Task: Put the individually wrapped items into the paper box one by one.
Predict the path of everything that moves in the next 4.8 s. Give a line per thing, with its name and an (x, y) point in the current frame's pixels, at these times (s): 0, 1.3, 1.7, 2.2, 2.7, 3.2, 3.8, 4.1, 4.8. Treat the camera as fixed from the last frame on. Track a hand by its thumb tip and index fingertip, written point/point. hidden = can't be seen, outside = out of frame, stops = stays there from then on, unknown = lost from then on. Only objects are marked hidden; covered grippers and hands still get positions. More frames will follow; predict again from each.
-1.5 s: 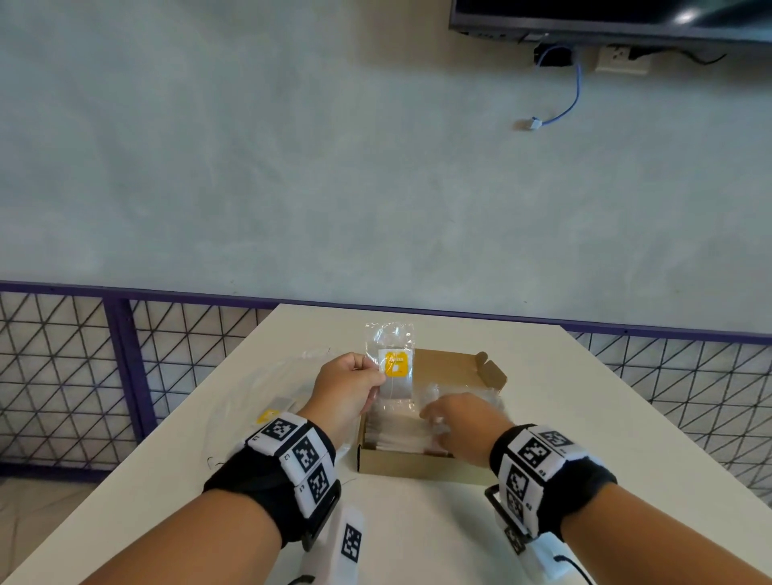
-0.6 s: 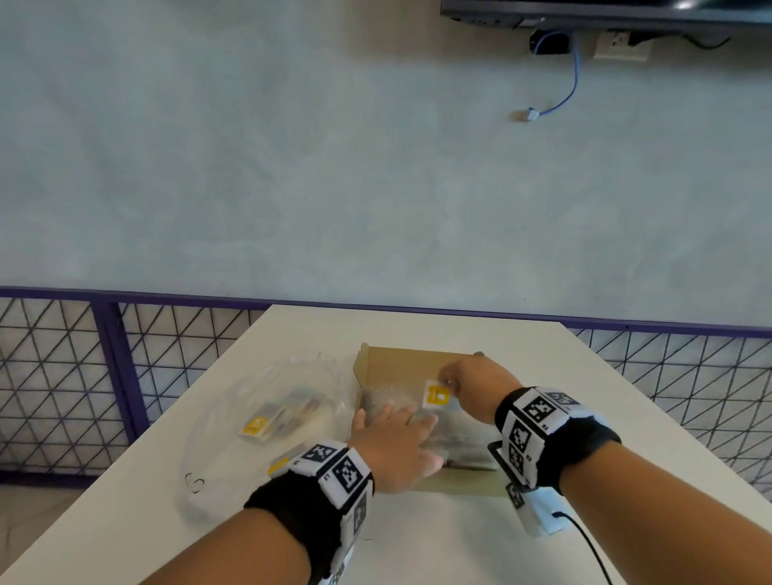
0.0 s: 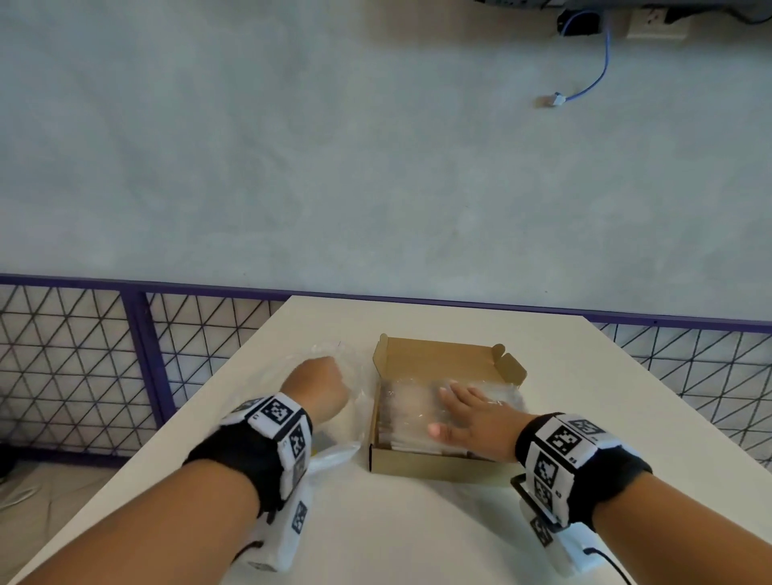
clear packet with yellow label: hidden (397, 378) (453, 378) (441, 398) hidden hidden hidden hidden hidden
bunch of clear packets with yellow labels: (315, 392) (315, 392) (315, 392) (315, 392) (327, 395) (319, 376) (353, 318) (358, 309) (359, 331)
left hand: (341, 382)/(343, 379) (389, 339)/(395, 347) (335, 389)/(325, 392) (340, 429)/(318, 408) (327, 400)/(305, 398) (308, 364)/(317, 365) (338, 264)/(386, 322) (396, 301)/(390, 321) (402, 342)/(415, 336)
right hand: (424, 429)/(441, 391) (426, 346)/(404, 351) (484, 354)/(465, 364) (482, 386)/(444, 373) (438, 410)/(444, 388) (396, 409)/(394, 332) (400, 321)/(400, 334) (406, 319)/(404, 335) (396, 296)/(399, 312)

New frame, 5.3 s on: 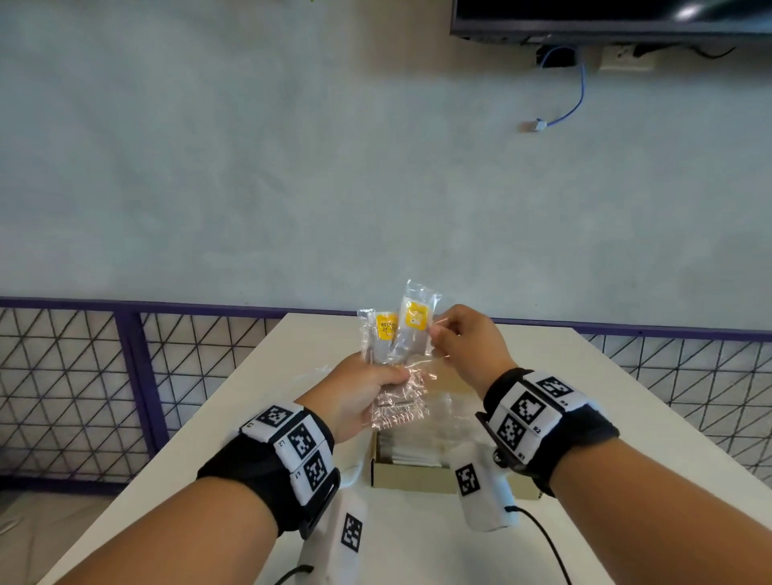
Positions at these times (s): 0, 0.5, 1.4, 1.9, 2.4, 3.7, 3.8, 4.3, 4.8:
bunch of clear packets with yellow labels: (390, 365) (364, 365) (372, 366) (376, 365) (398, 377) (368, 379) (372, 379) (392, 381) (369, 369)
clear packet with yellow label: (414, 322) (446, 386) hidden hidden hidden hidden hidden hidden hidden
clear packet with yellow label: hidden hidden hidden hidden hidden hidden hidden (404, 338) (445, 389)
left hand: (408, 378)/(417, 369) (377, 374)/(387, 366) (380, 375)/(391, 368) (380, 372)/(391, 364) (420, 388)/(423, 373) (380, 370)/(387, 367) (383, 372)/(387, 365) (409, 375)/(412, 358) (387, 369)/(384, 359)
right hand: (429, 325)/(434, 330) (462, 362)/(439, 370) (409, 427)/(422, 393) (402, 466)/(415, 414) (401, 360)/(414, 372) (428, 421)/(430, 399) (429, 422)/(431, 399) (411, 350)/(423, 359) (473, 376)/(450, 373)

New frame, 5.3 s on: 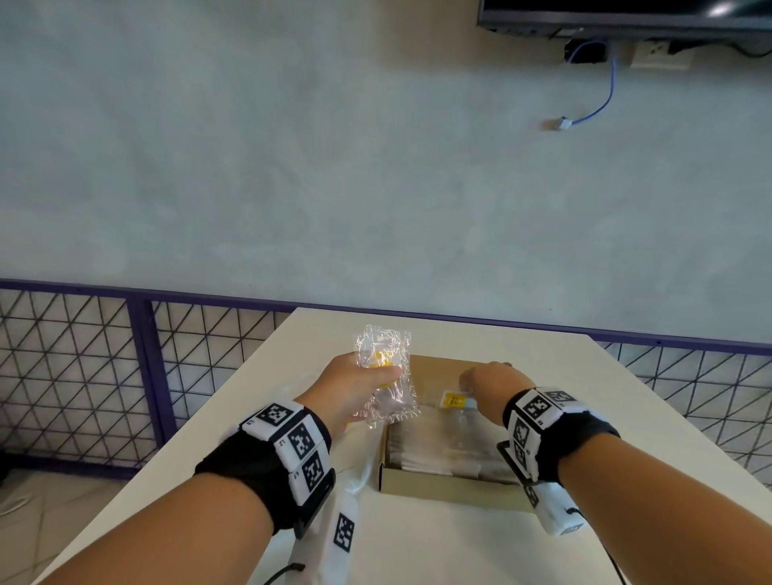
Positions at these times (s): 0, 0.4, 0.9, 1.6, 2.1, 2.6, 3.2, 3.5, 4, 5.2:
clear packet with yellow label: hidden hidden hidden (458, 357) (462, 407) (463, 418) hidden hidden hidden hidden
clear packet with yellow label: hidden hidden hidden (395, 368) (396, 367) (401, 369) (429, 362) (441, 363) (468, 409) hidden
left hand: (405, 370)/(387, 364) (399, 372)/(385, 361) (395, 370)/(390, 360) (408, 377)/(407, 369) (394, 389)/(403, 368) (405, 383)/(399, 368) (409, 376)/(413, 377) (423, 384)/(425, 383) (352, 429)/(353, 421) (312, 378)/(322, 376)
right hand: (487, 393)/(469, 391) (490, 398)/(472, 394) (423, 438)/(428, 405) (467, 359)/(460, 362) (498, 400)/(466, 388) (482, 409)/(463, 388) (446, 415)/(459, 388) (449, 376)/(445, 367) (493, 403)/(470, 397) (433, 465)/(448, 396)

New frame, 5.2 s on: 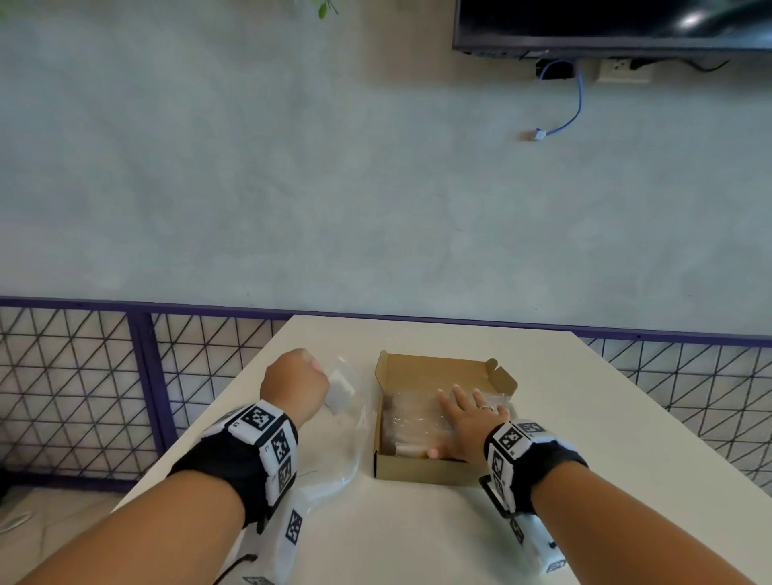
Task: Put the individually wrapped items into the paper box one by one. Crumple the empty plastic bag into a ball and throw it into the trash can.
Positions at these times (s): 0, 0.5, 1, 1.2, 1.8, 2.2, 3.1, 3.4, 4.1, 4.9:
clear plastic bag: (326, 440) (326, 440) (326, 440) (326, 440) (326, 440) (326, 440) (326, 440) (326, 440) (301, 419) hidden
clear packet with yellow label: (338, 390) (411, 414) (454, 410) (471, 393) (452, 441) (454, 448) (443, 454) (439, 456) hidden hidden
left hand: (310, 375)/(319, 374) (385, 397)/(409, 391) (439, 405)/(452, 381) (435, 433)/(460, 425) (409, 454)/(425, 461) (414, 457)/(423, 457) (452, 421)/(432, 390) (450, 420)/(425, 386) (389, 421)/(380, 387) (300, 432)/(313, 448)
right hand: (424, 452)/(437, 390) (475, 436)/(462, 391) (476, 391)/(455, 374) (512, 389)/(482, 370) (486, 435)/(452, 430) (482, 430)/(462, 440) (441, 452)/(457, 394) (441, 456)/(461, 389) (449, 459)/(463, 387) (490, 555)/(489, 403)

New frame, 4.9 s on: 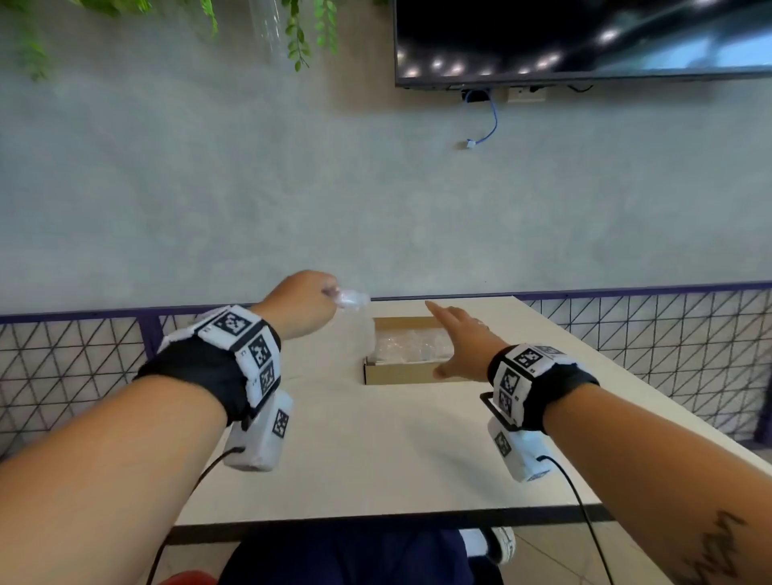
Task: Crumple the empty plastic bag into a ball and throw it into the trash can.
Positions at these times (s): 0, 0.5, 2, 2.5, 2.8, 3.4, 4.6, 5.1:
clear plastic bag: (338, 332) (421, 379) (419, 448) (417, 469) (417, 484) (421, 489) (417, 478) (422, 420)
left hand: (324, 306)/(332, 309) (364, 312)/(372, 312) (362, 464)/(348, 413) (387, 473)/(359, 439) (358, 550)/(352, 452) (322, 472)/(298, 483) (318, 471)/(310, 453) (315, 406)/(327, 407)
right hand: (431, 375)/(426, 300) (520, 355)/(511, 356) (500, 438)/(481, 404) (444, 482)/(456, 444) (488, 540)/(485, 452) (525, 474)/(534, 469) (513, 471)/(523, 431) (547, 411)/(536, 408)

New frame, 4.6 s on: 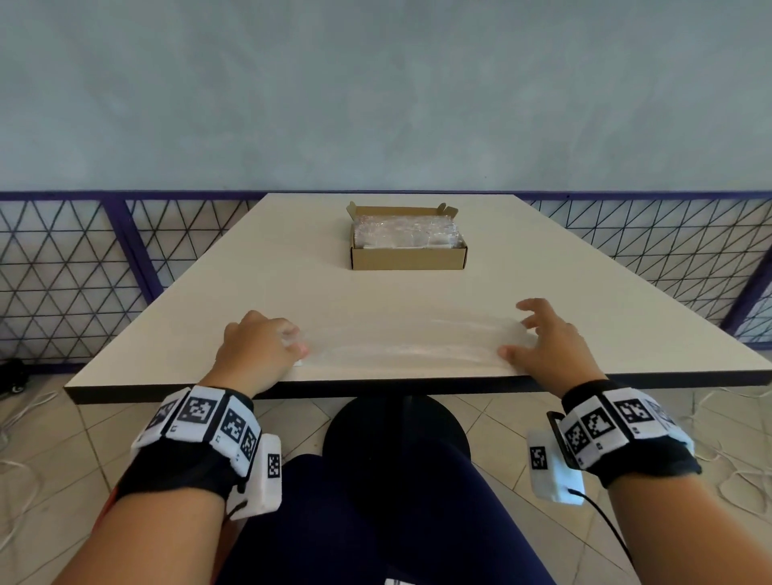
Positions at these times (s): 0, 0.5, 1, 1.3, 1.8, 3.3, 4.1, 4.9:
clear plastic bag: (404, 343) (420, 281) (420, 182) (414, 171) (406, 152) (338, 94) (352, 62) (271, 97)
left hand: (302, 342)/(293, 327) (296, 274)/(308, 270) (307, 196)/(311, 167) (311, 157)/(313, 152) (317, 133)/(318, 134) (378, 123)/(369, 124) (379, 67)/(393, 96) (286, 95)/(308, 123)
right hand: (500, 346)/(514, 311) (544, 288)/(535, 280) (546, 214)/(539, 178) (515, 157)/(513, 169) (488, 156)/(484, 157) (392, 130)/(371, 129) (380, 123)/(360, 101) (287, 132)/(275, 117)

